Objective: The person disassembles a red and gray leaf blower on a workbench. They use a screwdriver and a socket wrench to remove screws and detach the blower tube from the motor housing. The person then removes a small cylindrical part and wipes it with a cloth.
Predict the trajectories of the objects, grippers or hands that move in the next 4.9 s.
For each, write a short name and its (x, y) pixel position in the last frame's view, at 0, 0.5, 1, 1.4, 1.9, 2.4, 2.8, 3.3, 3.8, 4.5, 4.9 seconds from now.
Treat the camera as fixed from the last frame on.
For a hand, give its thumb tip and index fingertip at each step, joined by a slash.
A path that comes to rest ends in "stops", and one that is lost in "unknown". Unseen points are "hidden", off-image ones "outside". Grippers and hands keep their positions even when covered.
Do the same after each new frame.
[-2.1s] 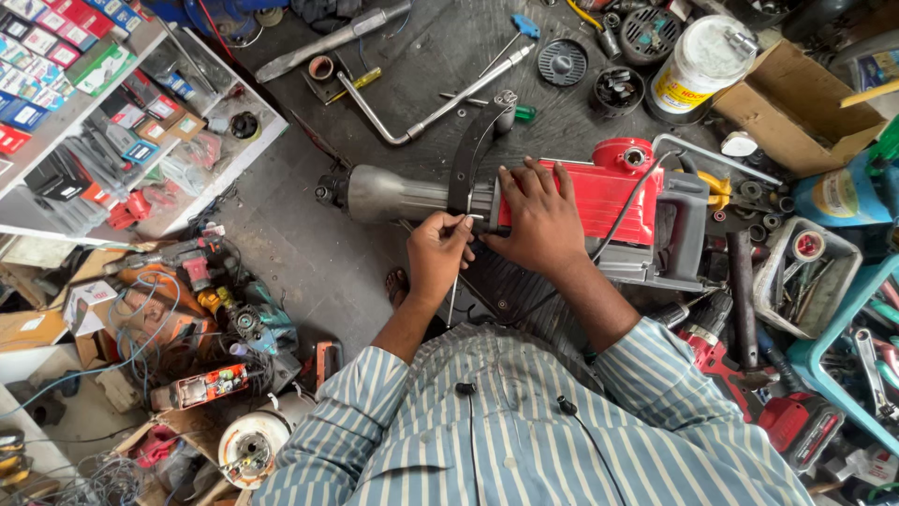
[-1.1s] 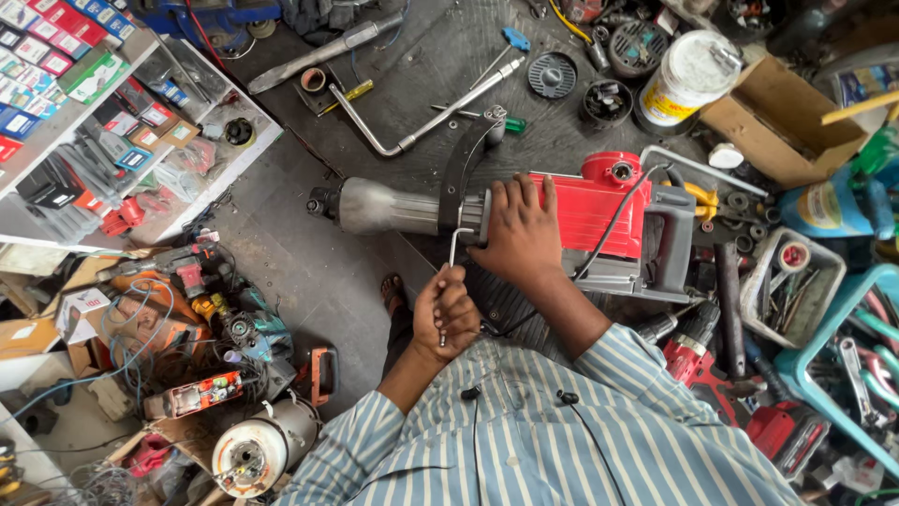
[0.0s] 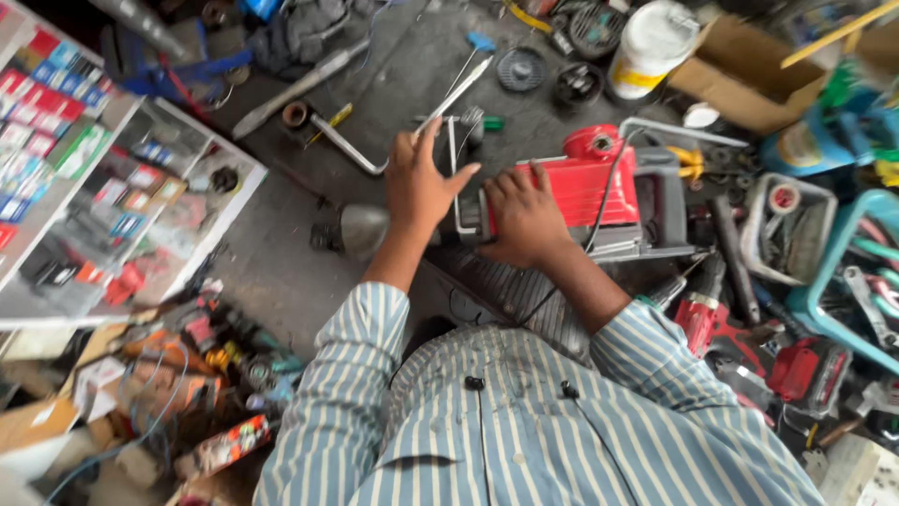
silver L-shaped hex key: (454, 176) (450, 214) (474, 225) (439, 267) (424, 272) (425, 266) (428, 266) (428, 269) (429, 267) (426, 273) (423, 273)
left hand: (476, 166)/(435, 115) (455, 182)/(424, 136) (460, 242)/(474, 211) (436, 280)/(436, 263) (391, 291)/(386, 272) (385, 283)/(384, 272) (383, 281)/(387, 268) (389, 282)/(390, 282) (389, 277)/(390, 279) (397, 287)/(405, 295) (396, 300)/(388, 282)
right hand: (481, 252)/(489, 181) (487, 265)/(483, 188) (489, 273)/(494, 256) (467, 256)/(456, 266) (472, 250)/(460, 257) (491, 276)/(492, 257) (487, 263)/(498, 192) (485, 262)/(500, 194) (484, 262)/(500, 194) (438, 282)/(417, 267) (439, 279)/(417, 262)

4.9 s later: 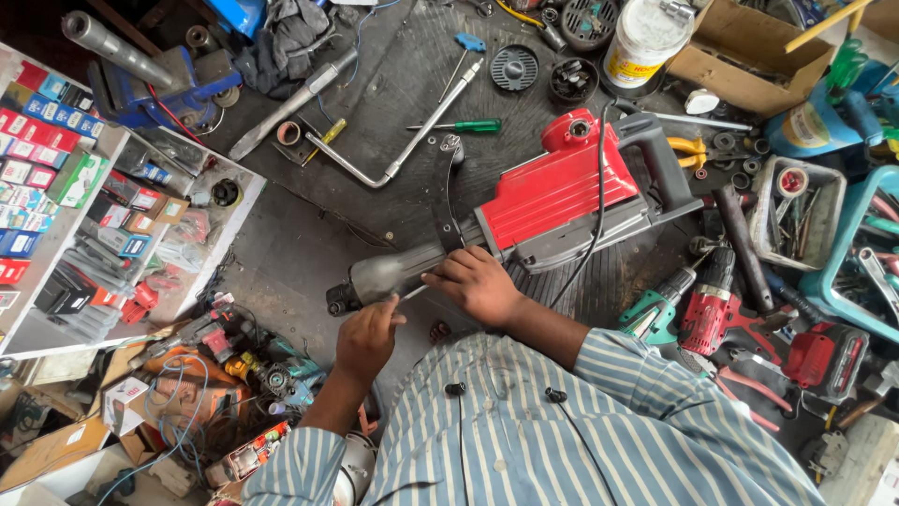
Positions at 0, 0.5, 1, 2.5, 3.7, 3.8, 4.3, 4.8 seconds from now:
left hand: (407, 312)/(398, 295) (396, 304)/(396, 307) (399, 309)/(382, 294) (407, 319)/(378, 291) (414, 324)/(396, 291) (408, 318)/(395, 289) (407, 317)/(390, 293) (397, 296)/(409, 310)
right hand: (448, 289)/(424, 274) (427, 313)/(408, 304) (424, 308)/(404, 296) (427, 305)/(412, 294) (427, 292)/(423, 282) (424, 292)/(423, 282) (425, 302)/(438, 288) (423, 300)/(421, 281)

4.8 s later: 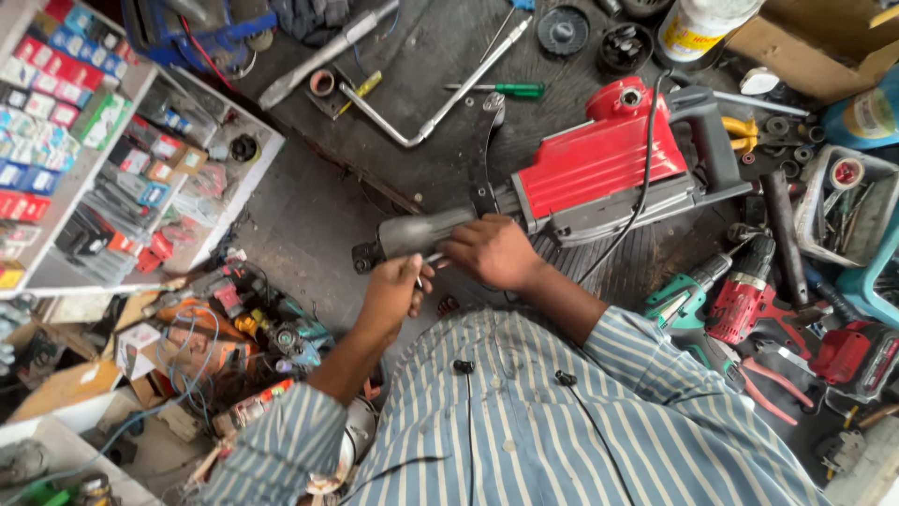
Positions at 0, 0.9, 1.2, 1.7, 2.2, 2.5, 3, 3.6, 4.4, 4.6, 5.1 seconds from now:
left hand: (420, 261)/(431, 276) (432, 288)/(401, 249) (422, 270)/(414, 255) (431, 288)/(413, 257) (416, 260)/(413, 276) (420, 277)/(414, 264) (426, 303)/(421, 266) (416, 268)/(404, 256) (428, 298)/(414, 276) (409, 250)/(420, 276) (426, 275)/(414, 280)

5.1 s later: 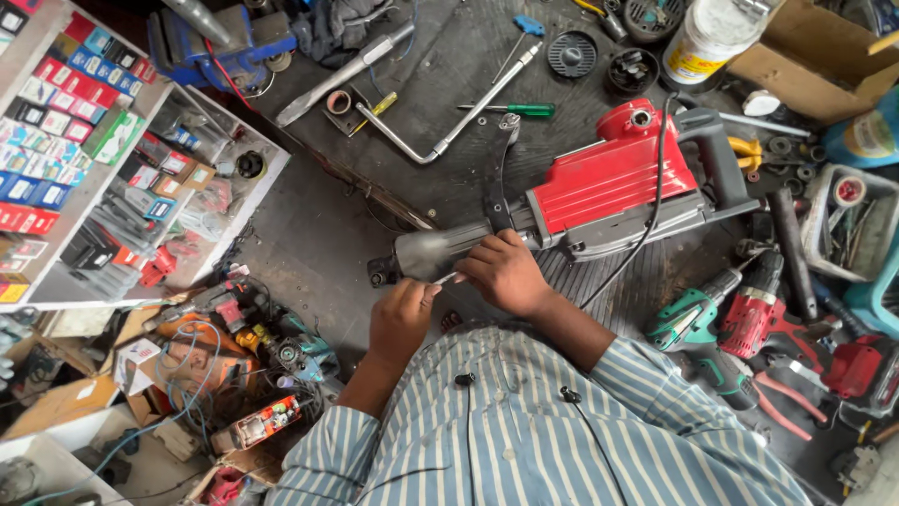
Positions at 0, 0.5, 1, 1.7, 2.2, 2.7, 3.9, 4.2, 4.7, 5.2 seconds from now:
silver L-shaped hex key: (455, 275) (453, 275) (456, 278) (450, 272) (451, 275) (454, 282) (469, 254) (471, 251) (479, 253) (483, 254)
left hand: (439, 289)/(427, 293) (440, 302)/(430, 288) (445, 300)/(430, 275) (447, 313)/(428, 276) (439, 286)/(436, 276) (451, 287)/(446, 279) (459, 263)/(448, 260) (463, 256)/(450, 256) (469, 260)/(462, 254) (465, 266)/(470, 243)
right hand: (461, 281)/(461, 269) (467, 279)/(455, 270) (467, 281)/(458, 271) (459, 284)/(449, 271) (457, 282)/(451, 269) (472, 286)/(457, 274) (485, 261)/(485, 251) (490, 257)/(480, 243) (505, 258)/(496, 251) (509, 257)/(496, 245)

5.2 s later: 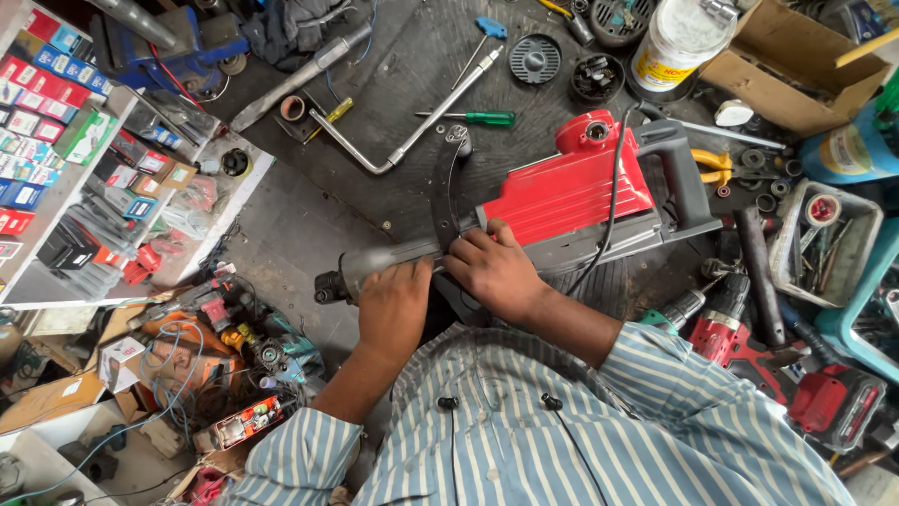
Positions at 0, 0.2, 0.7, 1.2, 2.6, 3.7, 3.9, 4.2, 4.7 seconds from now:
silver L-shaped hex key: (437, 270) (437, 268) (428, 268) (423, 269) (391, 206) (458, 191) (459, 195) (457, 211) (463, 254)
left hand: (419, 282)/(424, 258) (429, 276)/(423, 260) (450, 277)/(428, 254) (452, 278)/(430, 257) (386, 221)/(383, 203) (451, 185)/(457, 209) (451, 193)/(455, 215) (446, 208)/(450, 224) (464, 257)/(450, 246)
right hand: (462, 274)/(449, 261) (460, 273)/(451, 261) (481, 262)/(483, 243) (481, 266)/(482, 250) (501, 93)/(521, 67) (492, 277)/(496, 184) (502, 277)/(501, 185) stops

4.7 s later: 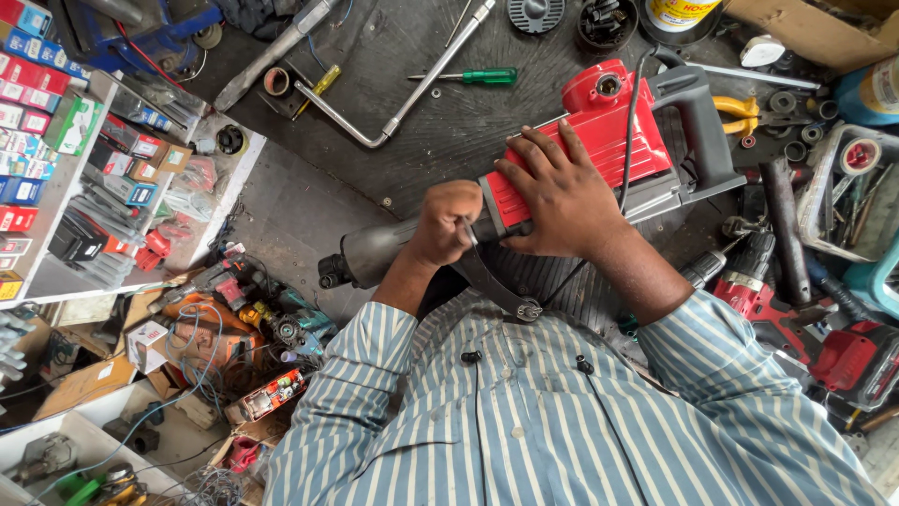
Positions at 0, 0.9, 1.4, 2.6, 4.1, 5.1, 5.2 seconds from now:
silver L-shaped hex key: (468, 231) (482, 229) (449, 205) (428, 157) (452, 233) (431, 137) (431, 139)
left hand: (468, 236)/(454, 221) (492, 234)/(470, 217) (456, 206)/(465, 213) (413, 141)/(433, 161) (457, 225)/(463, 223) (404, 102)/(429, 152) (409, 89)/(435, 136)

